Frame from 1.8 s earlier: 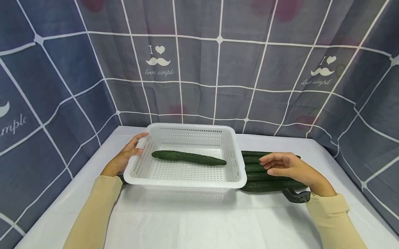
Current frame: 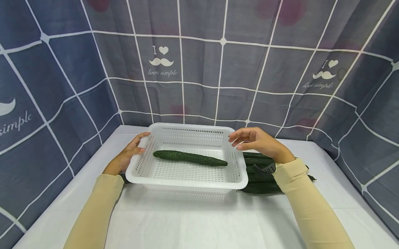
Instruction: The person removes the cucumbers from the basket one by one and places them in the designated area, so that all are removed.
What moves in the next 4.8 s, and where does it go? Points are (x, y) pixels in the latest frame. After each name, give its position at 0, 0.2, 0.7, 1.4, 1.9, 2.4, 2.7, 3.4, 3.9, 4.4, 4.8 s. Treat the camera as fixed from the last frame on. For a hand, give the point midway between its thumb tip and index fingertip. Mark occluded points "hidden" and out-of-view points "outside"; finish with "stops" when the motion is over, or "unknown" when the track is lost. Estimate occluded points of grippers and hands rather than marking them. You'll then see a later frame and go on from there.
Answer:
right hand: (232, 145) (227, 142) (217, 138) (205, 138) (200, 140) (195, 143) (192, 144) (192, 150) (192, 155) (193, 159) (192, 160)

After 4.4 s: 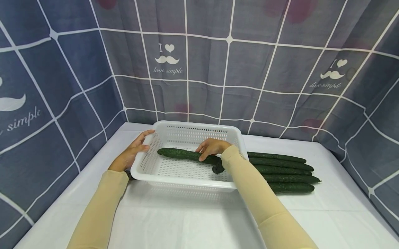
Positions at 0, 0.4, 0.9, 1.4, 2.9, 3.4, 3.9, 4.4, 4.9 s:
dark green cucumber: (194, 156) (194, 156) (194, 155) (195, 153) (196, 140) (196, 138) (202, 136) (211, 137) (219, 143)
right hand: (197, 158) (196, 158) (196, 157) (197, 154) (199, 141) (201, 139) (208, 139) (220, 140) (229, 147)

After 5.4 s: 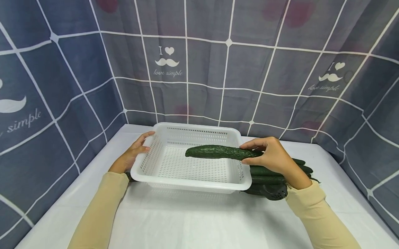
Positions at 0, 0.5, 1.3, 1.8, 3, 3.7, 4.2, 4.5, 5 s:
dark green cucumber: (231, 153) (247, 161) (264, 170) (275, 175) (290, 188) (288, 193) (284, 196) (282, 197) (281, 198)
right hand: (241, 156) (255, 163) (274, 174) (284, 179) (302, 193) (300, 198) (295, 201) stops

